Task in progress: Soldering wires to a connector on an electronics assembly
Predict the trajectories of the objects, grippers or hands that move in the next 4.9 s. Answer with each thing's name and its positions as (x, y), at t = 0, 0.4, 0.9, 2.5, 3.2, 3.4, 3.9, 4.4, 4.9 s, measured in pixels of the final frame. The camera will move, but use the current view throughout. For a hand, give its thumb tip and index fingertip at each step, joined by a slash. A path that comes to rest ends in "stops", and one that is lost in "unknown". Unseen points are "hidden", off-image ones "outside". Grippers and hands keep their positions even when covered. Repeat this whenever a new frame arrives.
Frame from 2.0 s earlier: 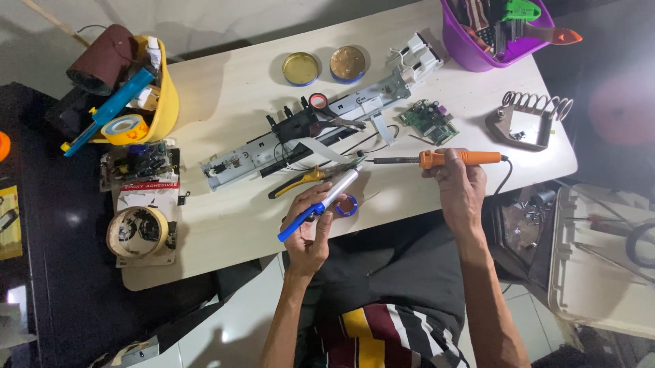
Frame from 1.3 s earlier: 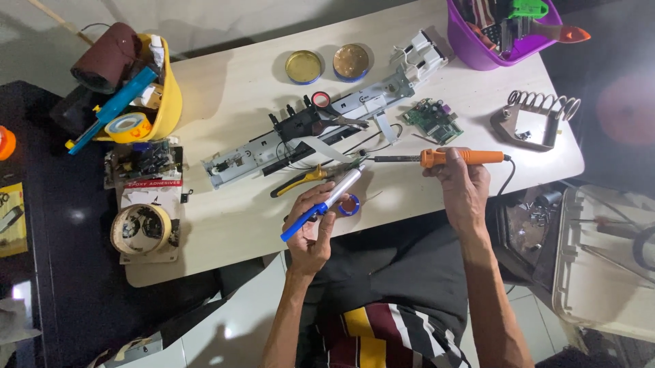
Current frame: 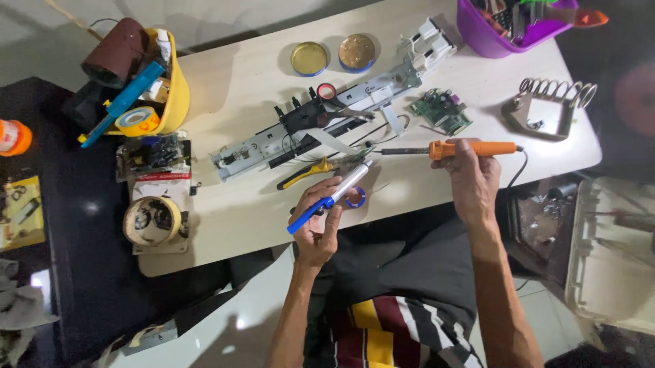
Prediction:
orange soldering iron: (447, 149) (456, 184) (449, 195) (458, 211) (457, 180) (454, 157) (455, 144) (452, 153) (458, 159)
blue and silver desoldering pump: (331, 196) (327, 195) (335, 193) outside (274, 183) (278, 176) (311, 175) (320, 192) (322, 208)
left hand: (338, 204)/(337, 187) (334, 204)/(332, 187) (343, 200)/(339, 183) outside (267, 173)/(271, 151) (268, 170)/(285, 148) (305, 183)/(315, 167) (320, 200)/(323, 183) (318, 212)/(322, 199)
right hand: (463, 146)/(449, 144) (462, 180)/(458, 175) (450, 190)/(453, 182) (463, 214)/(456, 203) (469, 175)/(457, 172) (468, 148)/(453, 148) (469, 131)/(458, 136) (465, 142)/(453, 143) (471, 152)/(458, 152)

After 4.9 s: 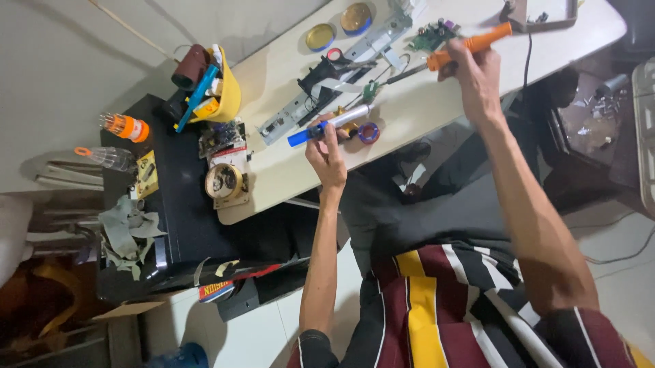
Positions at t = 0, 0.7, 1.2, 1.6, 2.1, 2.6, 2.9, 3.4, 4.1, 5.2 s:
orange soldering iron: (446, 56) (445, 81) (446, 67) (444, 68) stops
blue and silver desoldering pump: (332, 124) (325, 109) (330, 111) (333, 112) (331, 113) (327, 115) stops
left hand: (328, 125)/(332, 118) (319, 113)/(323, 101) (331, 117)/(330, 105) (333, 117)/(333, 105) (333, 119)/(331, 107) (327, 120)/(327, 110) stops
right hand: (452, 42)/(446, 52) (447, 71)/(444, 73) (452, 55)/(449, 63) (448, 56)/(443, 64) (447, 56)/(443, 60) (446, 56)/(442, 64) (447, 58)/(443, 61) (447, 57)/(443, 63) (446, 58)/(442, 63) (444, 58)/(439, 65)

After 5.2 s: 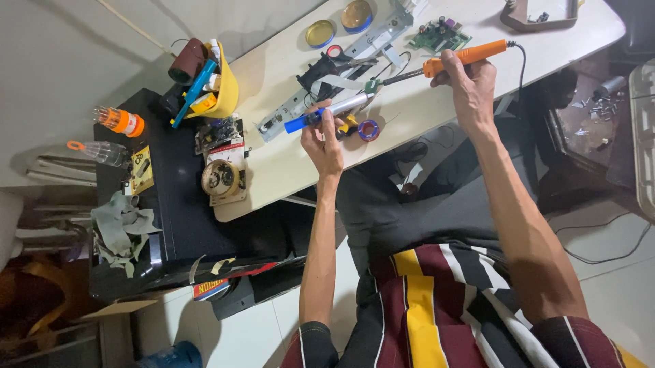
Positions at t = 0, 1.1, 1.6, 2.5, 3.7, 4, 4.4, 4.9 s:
blue and silver desoldering pump: (329, 112) (328, 112) (344, 132) (364, 132) (368, 134) stops
left hand: (328, 115)/(328, 107) (327, 115)/(328, 107) (352, 135)/(343, 125) (376, 143)/(363, 135) (381, 145)/(369, 137) stops

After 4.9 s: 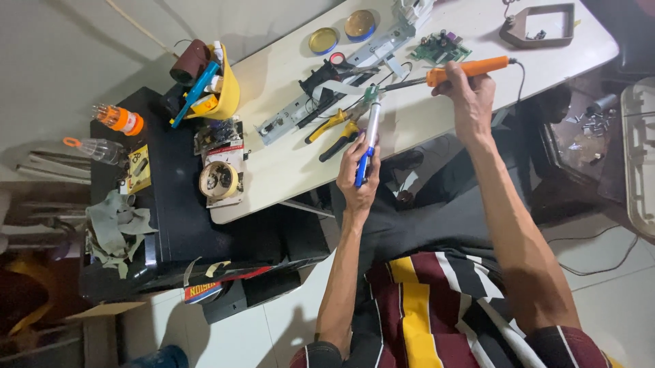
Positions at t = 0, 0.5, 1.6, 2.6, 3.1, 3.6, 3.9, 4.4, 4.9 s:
blue and silver desoldering pump: (368, 142) (287, 151) (258, 165) (302, 122) (304, 120) (304, 120) (281, 111) (290, 135) (287, 132)
left hand: (379, 154)/(369, 145) (276, 163)/(282, 156) (217, 156)/(255, 173) (289, 114)/(288, 97) (297, 117)/(307, 109) (290, 117)/(300, 109) (288, 113)/(288, 112) (296, 140)/(288, 128) (297, 136)/(286, 127)

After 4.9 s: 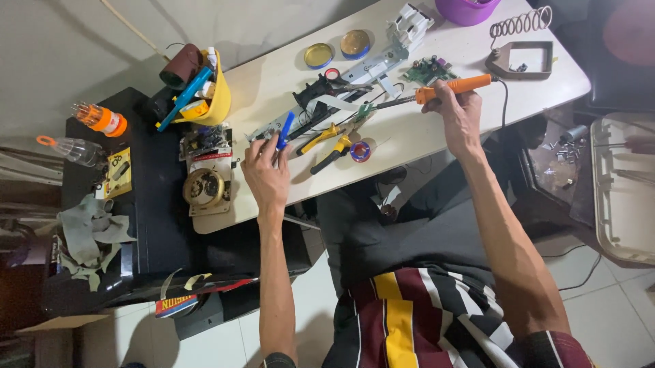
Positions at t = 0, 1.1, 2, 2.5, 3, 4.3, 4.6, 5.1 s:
blue and silver desoldering pump: (280, 142) (281, 154) (277, 134) (322, 144) (331, 149) (345, 148) stops
left hand: (290, 147)/(279, 137) (290, 158)/(284, 145) (286, 138)/(273, 132) (326, 151)/(312, 145) (336, 155)/(321, 152) (350, 154)/(337, 153) stops

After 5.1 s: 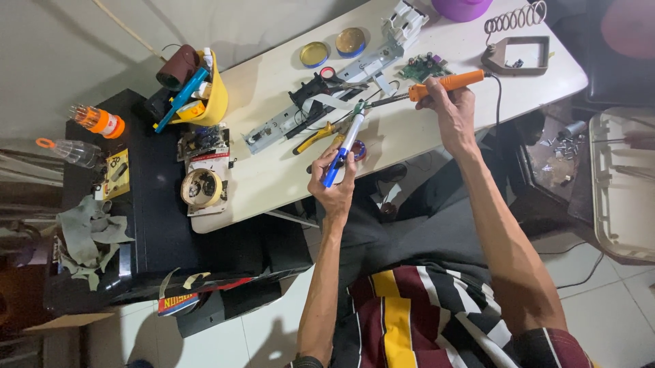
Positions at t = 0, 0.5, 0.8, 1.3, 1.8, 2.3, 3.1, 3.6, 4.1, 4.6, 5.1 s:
orange soldering iron: (424, 90) (424, 90) (424, 89) (422, 90) (424, 89) (424, 90) (424, 89) (423, 89) (420, 93) (437, 88) (436, 87)
blue and silver desoldering pump: (345, 147) (347, 149) (347, 149) (348, 150) (349, 150) (350, 150) (351, 149) (351, 150) (350, 149) (290, 161) (257, 161)
left hand: (351, 153)/(338, 154) (354, 154)/(341, 154) (355, 155)/(342, 155) (354, 155)/(342, 155) (355, 155)/(342, 155) (356, 155)/(344, 155) (359, 156)/(347, 156) (359, 156)/(347, 156) (357, 154)/(346, 155) (297, 167)/(283, 167) (250, 163)/(240, 164)
right hand: (428, 78)/(422, 83) (429, 79)/(424, 84) (428, 79)/(423, 83) (427, 79)/(422, 85) (427, 78)/(423, 85) (427, 79)/(423, 85) (427, 80)/(422, 84) (427, 79)/(421, 86) (426, 81)/(421, 88) (444, 75)/(437, 81) (443, 75)/(438, 80)

